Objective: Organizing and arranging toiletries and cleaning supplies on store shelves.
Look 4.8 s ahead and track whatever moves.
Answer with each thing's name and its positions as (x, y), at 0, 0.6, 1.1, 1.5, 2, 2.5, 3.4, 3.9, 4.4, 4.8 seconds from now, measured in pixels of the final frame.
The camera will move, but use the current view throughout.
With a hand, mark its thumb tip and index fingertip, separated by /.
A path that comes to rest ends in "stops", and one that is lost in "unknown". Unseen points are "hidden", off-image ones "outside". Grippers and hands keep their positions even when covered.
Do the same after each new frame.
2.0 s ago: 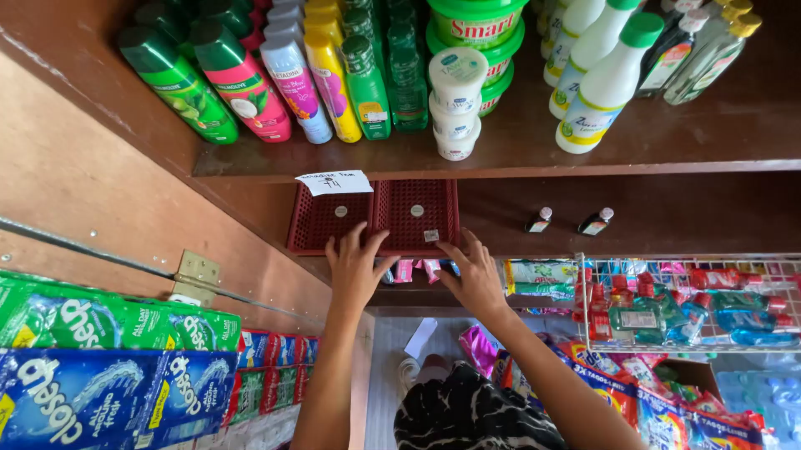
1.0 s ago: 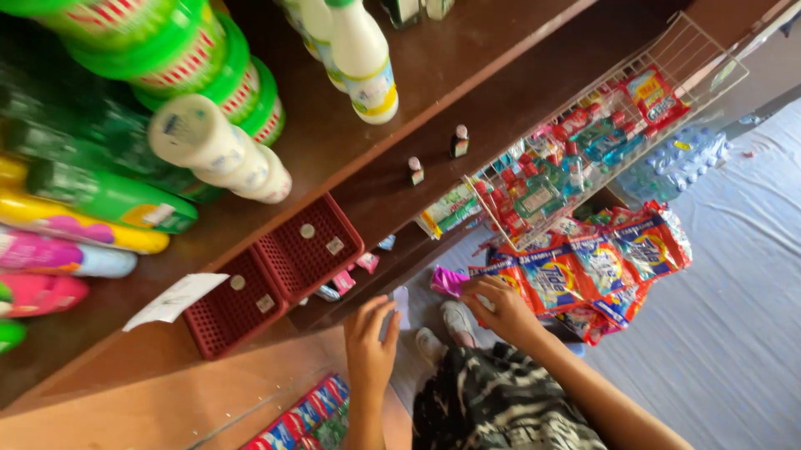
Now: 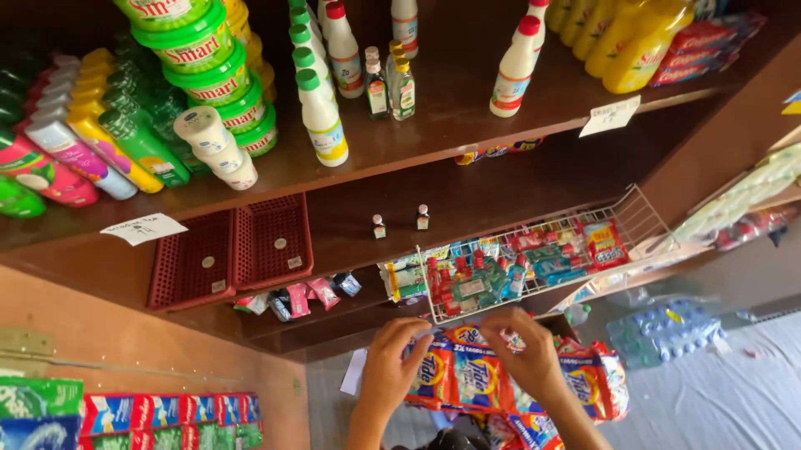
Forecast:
white bleach bottle with red cap: (513, 72) (506, 67) (421, 141) (369, 120) (360, 108) (313, 50) (306, 55) (298, 14) stops
white bleach bottle with red cap: (404, 22) (404, 22) (404, 22) (404, 22) (404, 22) (404, 22) (404, 22) (384, 17) (397, 15) (420, 49)
left hand: (430, 338)/(426, 327) (444, 329)/(439, 319) (413, 191)/(401, 169) (388, 170)/(359, 144) (380, 164)/(361, 145) (382, 167)/(356, 152) (383, 168)/(366, 157) (384, 172)/(367, 159) (382, 176)/(362, 160) (386, 175)/(360, 159)
right hand: (487, 333)/(489, 326) (485, 84)/(525, 48) (407, 172)/(424, 125) (364, 140)/(371, 96) (354, 96)/(353, 65) (326, 33)/(322, 1) (318, 39)/(322, 17) outside outside (425, 26)/outside

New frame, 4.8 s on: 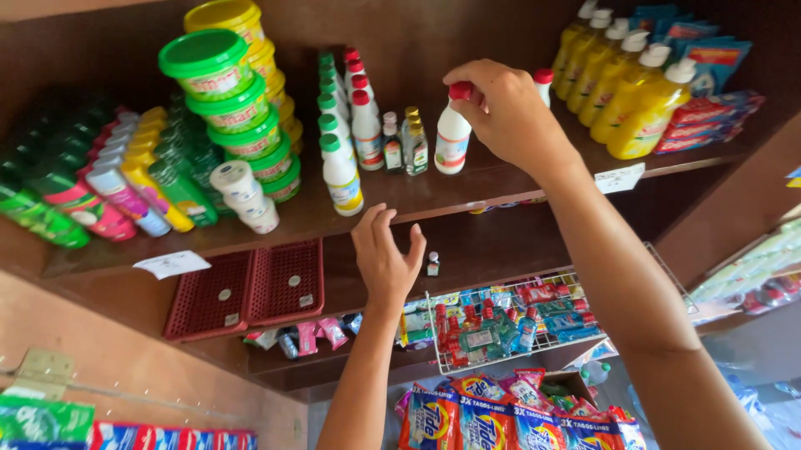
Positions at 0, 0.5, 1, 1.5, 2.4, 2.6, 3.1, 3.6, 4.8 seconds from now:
white bleach bottle with red cap: (453, 131) (361, 154) (363, 153) (368, 139) stops
white bleach bottle with red cap: (542, 90) (542, 90) (542, 90) (542, 90) (405, 166) (384, 170) (373, 172) stops
small dark bottle with pale pink cap: (396, 266) (396, 266) (396, 266) (396, 266) (396, 266) (396, 266) (396, 266) (396, 266) (408, 289)
left hand: (413, 224)/(390, 209) (412, 224)/(391, 208) (412, 225)/(391, 210) (410, 225)/(391, 209) (410, 225)/(391, 208) (410, 225)/(391, 210) (411, 225)/(392, 213) (405, 242)/(389, 226) (413, 291)/(400, 279)
right hand: (458, 100)/(451, 77) (365, 125)/(354, 108) (362, 126)/(354, 108) (485, 71)/(494, 47) (405, 141)/(398, 115) (382, 150)/(371, 121) (370, 152)/(356, 127) (392, 170)/(383, 135) (459, 336)/(458, 320)

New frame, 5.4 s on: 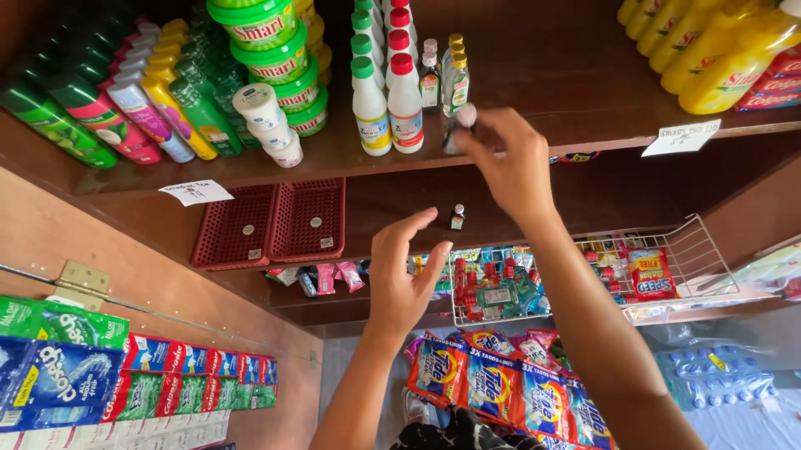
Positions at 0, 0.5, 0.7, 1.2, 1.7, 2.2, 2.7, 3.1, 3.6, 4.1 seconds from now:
small dark bottle with pale pink cap: (458, 129) (434, 104) stops
small dark bottle with pale pink cap: (458, 217) (458, 217) (458, 217) (458, 217) (458, 217) (458, 217) (458, 217) (458, 217) (452, 210) (475, 242)
left hand: (446, 244)/(428, 219) (452, 266)/(442, 245) (453, 266)/(443, 246) (455, 269)/(445, 251) (450, 267)/(443, 251) (451, 270)/(443, 255) (447, 274)/(439, 260) (452, 246)/(443, 235) (461, 217)/(462, 207) (473, 245)/(472, 231)
right hand: (458, 141)/(470, 118) (437, 118)/(447, 94) (434, 121)/(449, 92) (432, 118)/(449, 100) (434, 118)/(447, 81) (433, 113)/(448, 79) (435, 113)/(460, 98) (488, 257)/(489, 252) (516, 317)/(515, 310) (507, 325)/(506, 317)

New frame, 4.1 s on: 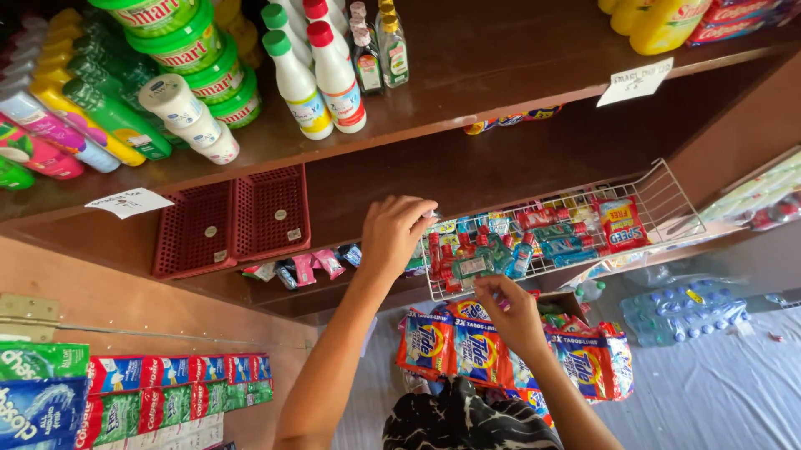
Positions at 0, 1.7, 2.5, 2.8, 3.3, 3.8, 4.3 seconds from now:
left hand: (433, 217)/(430, 203) (342, 41)/(351, 24) (349, 55)/(350, 45) (362, 9)/(372, 14) (366, 6)/(373, 9) (476, 229)/(470, 222) (461, 278)/(460, 253)
right hand: (479, 292)/(478, 283) (449, 307)/(449, 299) (460, 301)/(458, 292) (459, 298)/(458, 288) (460, 298)/(458, 289) (484, 292)/(484, 287) (491, 288)/(491, 281)

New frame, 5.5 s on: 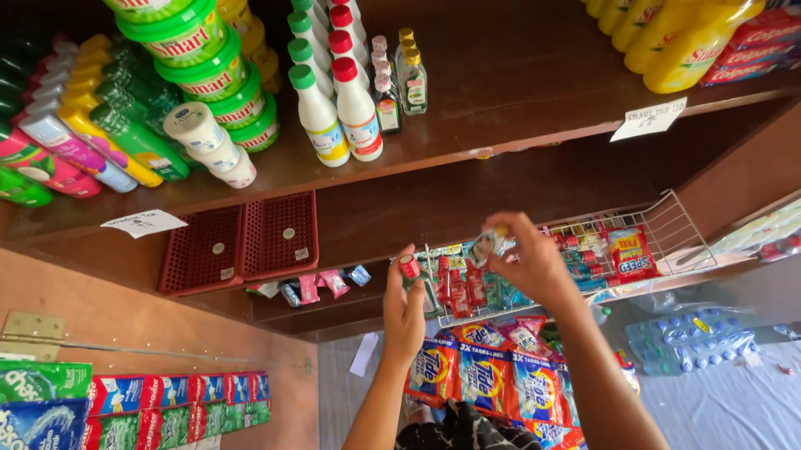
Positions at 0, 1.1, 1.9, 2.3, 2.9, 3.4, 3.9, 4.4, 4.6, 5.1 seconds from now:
small clear bottle with gold cap: (488, 245) (415, 94) (408, 98) (415, 109) stops
green mouthwash bottle with red cap: (417, 283) (416, 194) (415, 195) (414, 196) (504, 290) (571, 314) (629, 350) (628, 364) (602, 311) (509, 124)
left hand: (421, 279)/(412, 249) (425, 188)/(412, 149) (424, 190)/(408, 150) (423, 193)/(407, 149) (501, 280)/(503, 272) (530, 302)/(529, 289) (602, 375)/(591, 363) (608, 393)/(593, 376) (567, 374)/(556, 360) (503, 279)/(495, 272)
right hand: (485, 255)/(493, 222) (421, 108)/(433, 72) (415, 116)/(426, 91) (421, 115)/(436, 84) (507, 309)/(518, 287) (570, 323)/(572, 305) (646, 356)/(620, 335) (627, 368)/(613, 353) (605, 323)/(589, 302) (509, 137)/(511, 110)

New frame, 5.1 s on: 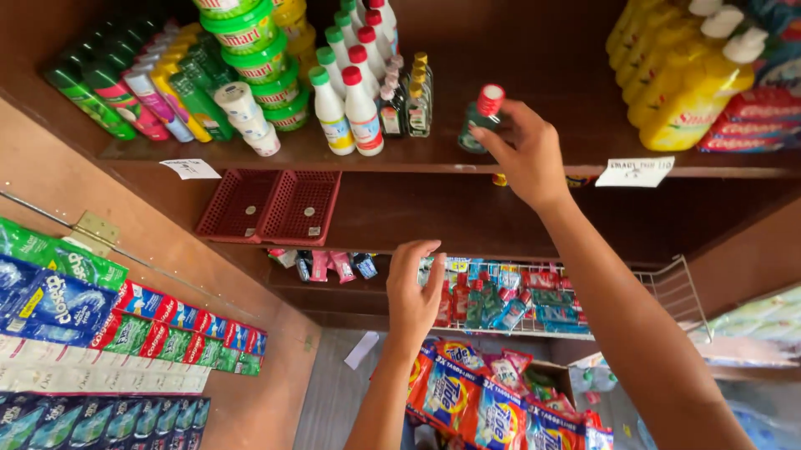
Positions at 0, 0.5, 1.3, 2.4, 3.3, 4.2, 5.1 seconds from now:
green mouthwash bottle with red cap: (481, 121) (460, 94) (451, 96) (450, 96) stops
left hand: (442, 255)/(436, 245) (456, 235)/(447, 224) (394, 91)/(392, 74) (382, 36)/(380, 44) (377, 54)/(379, 51) (378, 61)/(381, 54) (381, 53)/(382, 50)
right hand: (477, 133)/(486, 110) (457, 114)/(464, 76) (449, 120)/(459, 91) (447, 122)/(458, 97) (450, 122)/(460, 97) (447, 126)/(459, 99) (445, 127)/(458, 99)

